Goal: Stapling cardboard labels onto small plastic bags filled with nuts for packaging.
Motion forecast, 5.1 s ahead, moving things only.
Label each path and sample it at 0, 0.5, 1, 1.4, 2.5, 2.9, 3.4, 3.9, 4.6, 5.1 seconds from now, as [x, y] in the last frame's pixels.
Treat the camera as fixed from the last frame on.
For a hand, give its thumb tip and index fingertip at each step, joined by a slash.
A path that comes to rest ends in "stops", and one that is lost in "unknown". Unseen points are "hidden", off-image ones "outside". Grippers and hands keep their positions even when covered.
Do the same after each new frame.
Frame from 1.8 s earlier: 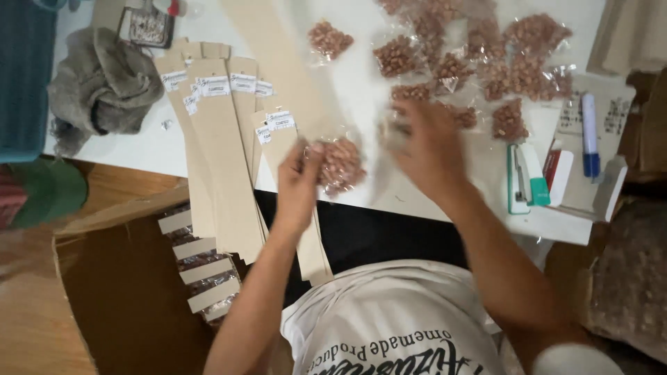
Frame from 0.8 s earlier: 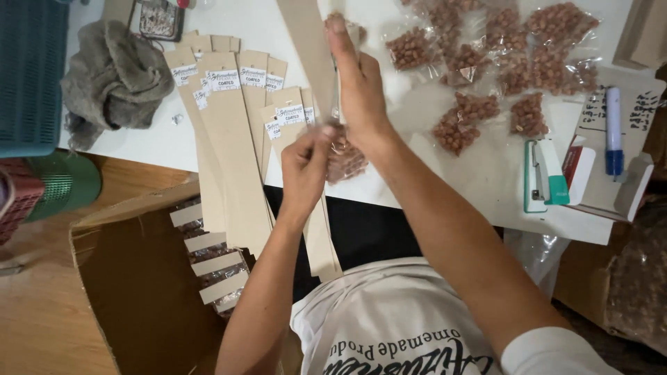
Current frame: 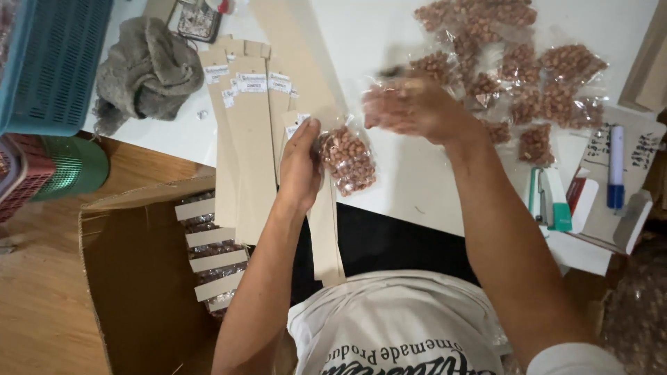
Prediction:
beige stapler: [394, 77] [376, 51] [437, 102] [422, 84] [509, 91] [429, 93] [418, 69] [468, 55] [422, 30] [430, 32]
labelled cardboard strip: [302, 73] [328, 64] [327, 70] [352, 75] [362, 78] [389, 74] [395, 83] [359, 78] [383, 81] [376, 91]
small bag of nuts: [386, 107] [356, 144] [365, 138] [373, 143] hidden hidden hidden hidden hidden hidden
small bag of nuts: [432, 69] [432, 69] [433, 69] [411, 110] [380, 137] hidden hidden hidden hidden hidden
left hand: [314, 122]/[317, 129] [334, 120]/[332, 150] [342, 118]/[337, 116] [345, 113]/[357, 106] [358, 107]/[363, 119] [365, 101]/[382, 118] [389, 116]/[391, 141] [357, 103]/[347, 101] [370, 93]/[363, 129] [363, 95]/[372, 102]
right hand: [374, 96]/[372, 97] [362, 38]/[357, 71] [452, 104]/[444, 70] [393, 100]/[405, 107] [501, 101]/[519, 90] [408, 107]/[421, 100] [435, 11]/[432, 73] [464, 65]/[472, 48] [399, 28]/[402, 56] [409, 37]/[416, 61]

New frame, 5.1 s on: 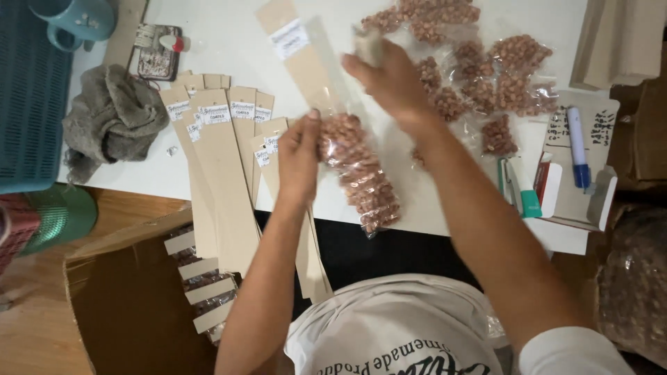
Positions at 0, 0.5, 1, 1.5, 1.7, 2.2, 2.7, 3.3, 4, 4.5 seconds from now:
beige stapler: [367, 46] [408, 234] [368, 216] [424, 176] [429, 169] [369, 158] [390, 72] [469, 128] [387, 53] [376, 60]
labelled cardboard strip: [328, 106] [326, 120] [327, 122] [325, 122] [324, 121] [349, 106] [367, 114] [343, 110] [356, 117] [365, 126]
small bag of nuts: [418, 156] [418, 156] [418, 156] [425, 143] [420, 147] [351, 117] [381, 132] [351, 115] hidden hidden
left hand: [315, 113]/[328, 117] [311, 112]/[303, 106] [311, 112]/[309, 103] [310, 113]/[301, 107] [311, 113]/[302, 108] [340, 91]/[357, 91] [349, 110]/[329, 151] [325, 97]/[325, 130] [332, 92]/[358, 90] [350, 108]/[352, 114]
right hand: [348, 53]/[360, 74] [417, 226]/[393, 204] [377, 206]/[376, 194] [431, 177]/[435, 162] [433, 167]/[436, 151] [362, 122]/[366, 124] [403, 17]/[363, 57] [494, 135]/[478, 106] [359, 67]/[367, 43] outside

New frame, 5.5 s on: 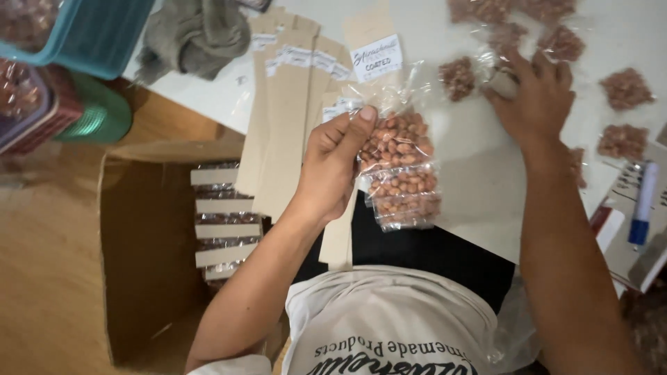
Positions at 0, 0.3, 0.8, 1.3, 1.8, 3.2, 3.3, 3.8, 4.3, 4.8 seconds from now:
beige stapler: [503, 82] [507, 78] [510, 79] [513, 79] [643, 75] [479, 206] [455, 218] [444, 251] [506, 171] [503, 121]
labelled cardboard strip: [388, 120] [283, 158] [86, 285] [234, 286] hidden hidden hidden hidden hidden hidden
labelled cardboard strip: [342, 198] [342, 198] [342, 198] [342, 198] [342, 198] [376, 164] [375, 165] [374, 155] [466, 24] [495, 32]
small bag of nuts: [573, 167] [573, 167] [573, 167] [573, 167] [573, 167] [573, 167] [573, 167] [463, 203] [476, 193] [431, 155]
left hand: [370, 114]/[384, 137] [247, 154]/[267, 171] [66, 304]/[96, 294] [254, 289]/[265, 270] [258, 238]/[260, 229] [331, 237]/[322, 222] [328, 236]/[320, 223] [317, 238]/[312, 238] [408, 135]/[410, 141] [443, 132]/[455, 110]

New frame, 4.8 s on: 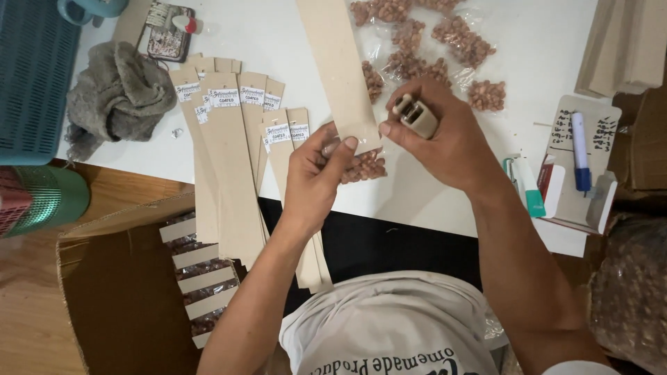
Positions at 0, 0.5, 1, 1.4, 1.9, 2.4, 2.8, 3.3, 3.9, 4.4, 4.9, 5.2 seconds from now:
beige stapler: [416, 116] [413, 74] [399, 89] [474, 62] [375, 77] [365, 79] [403, 49] [368, 78] [391, 88] [397, 151] [379, 172] [384, 84]
labelled cardboard strip: [336, 57] [341, 55] [395, 54] [306, 46] [332, 49] [348, 47] [279, 48] [334, 54] [382, 56] [332, 58] [341, 64] [356, 63]
small bag of nuts: [362, 164] [357, 151] [369, 142] [335, 145] hidden hidden hidden hidden hidden hidden hidden hidden
small bag of nuts: [435, 73] [435, 73] [435, 73] [428, 80] [352, 137] [355, 144] [336, 143] hidden hidden hidden hidden hidden
small bag of nuts: [371, 81] [371, 81] [371, 81] [371, 81] [377, 76] [383, 72] [387, 69] [350, 141] [373, 151] [359, 155] hidden hidden
small bag of nuts: [423, 99] [423, 99] [423, 99] [423, 99] [423, 99] [423, 99] [423, 99] [423, 99] [423, 99] [399, 110] [355, 134] [371, 136]
left hand: [360, 142]/[368, 118] [343, 124]/[352, 126] [361, 138]/[358, 103] [324, 118]/[321, 112] [332, 112]/[349, 125] [349, 130]/[360, 144] [317, 120]/[302, 118] [337, 114]/[346, 132] [377, 147]/[382, 138] [335, 119]/[344, 119] [337, 120]/[353, 132] [344, 126]/[353, 151]
right hand: [387, 126]/[388, 107] [370, 84]/[376, 91] [416, 55]/[388, 69] [435, 65]/[450, 91] [348, 92]/[370, 96] [373, 30]/[344, 83] [390, 60]/[399, 47] [346, 97]/[353, 86] [399, 50]/[379, 76] [398, 128]/[397, 134] [355, 157]/[362, 153] [392, 45]/[372, 52]

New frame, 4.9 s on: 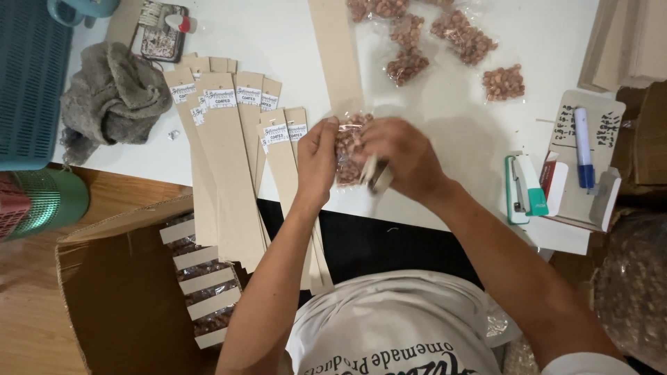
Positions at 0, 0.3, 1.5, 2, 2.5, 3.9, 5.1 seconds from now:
beige stapler: [376, 173] [380, 84] [372, 122] [366, 33] [383, 56] [353, 54] [405, 42]
labelled cardboard strip: [337, 63] [352, 62] [326, 59] [336, 48] [316, 56] [321, 63] [326, 79]
small bag of nuts: [351, 135] [365, 138] hidden hidden hidden hidden hidden
small bag of nuts: [406, 67] [406, 67] [348, 116] [359, 121] [341, 125] hidden hidden
small bag of nuts: [406, 31] [406, 31] [406, 31] [406, 31] [406, 31] [406, 31] [404, 80]
left hand: [334, 120]/[350, 132] [341, 127]/[350, 151] [333, 102]/[345, 115] [341, 107]/[350, 108] [314, 100]/[332, 104] [301, 91]/[333, 93] [317, 94]/[332, 98]
right hand: [352, 158]/[360, 154] [388, 43]/[368, 50] [346, 120]/[363, 107] [354, 12]/[354, 50] [372, 79]/[366, 67] [337, 76]/[351, 75] [381, 56]/[383, 71]

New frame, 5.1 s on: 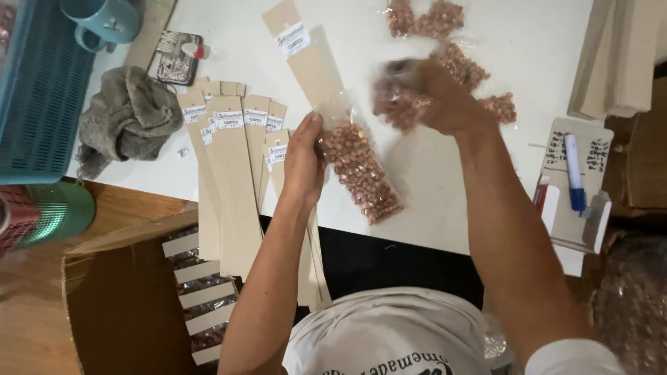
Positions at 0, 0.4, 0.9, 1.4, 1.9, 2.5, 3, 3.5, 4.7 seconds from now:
beige stapler: [402, 73] [363, 60] [384, 75] [413, 191] [392, 161] [453, 91] [384, 57] [390, 51] [377, 56]
labelled cardboard strip: [328, 104] [338, 97] [369, 103] [306, 117] [320, 114] [328, 111] [356, 98] [374, 104] [368, 118]
small bag of nuts: [401, 107] [355, 129] [375, 141] [308, 115] [325, 119] [336, 126] hidden hidden hidden
small bag of nuts: [469, 73] [469, 73] [469, 73] [469, 73] [469, 73] [451, 56] [368, 114] [382, 128] hidden
left hand: [319, 118]/[333, 121] [331, 114]/[329, 141] [355, 130]/[366, 142] [287, 108]/[295, 120] [301, 111]/[310, 122] [314, 110]/[323, 109] [341, 92]/[345, 122] [364, 109]/[371, 107] [364, 110]/[371, 94]
right hand: [380, 85]/[382, 99] [344, 84]/[359, 79] [398, 19]/[361, 51] [391, 208]/[382, 196] [386, 147]/[353, 154] [470, 90]/[471, 83] [354, 80]/[380, 79] outside/[374, 65] outside/[364, 47]

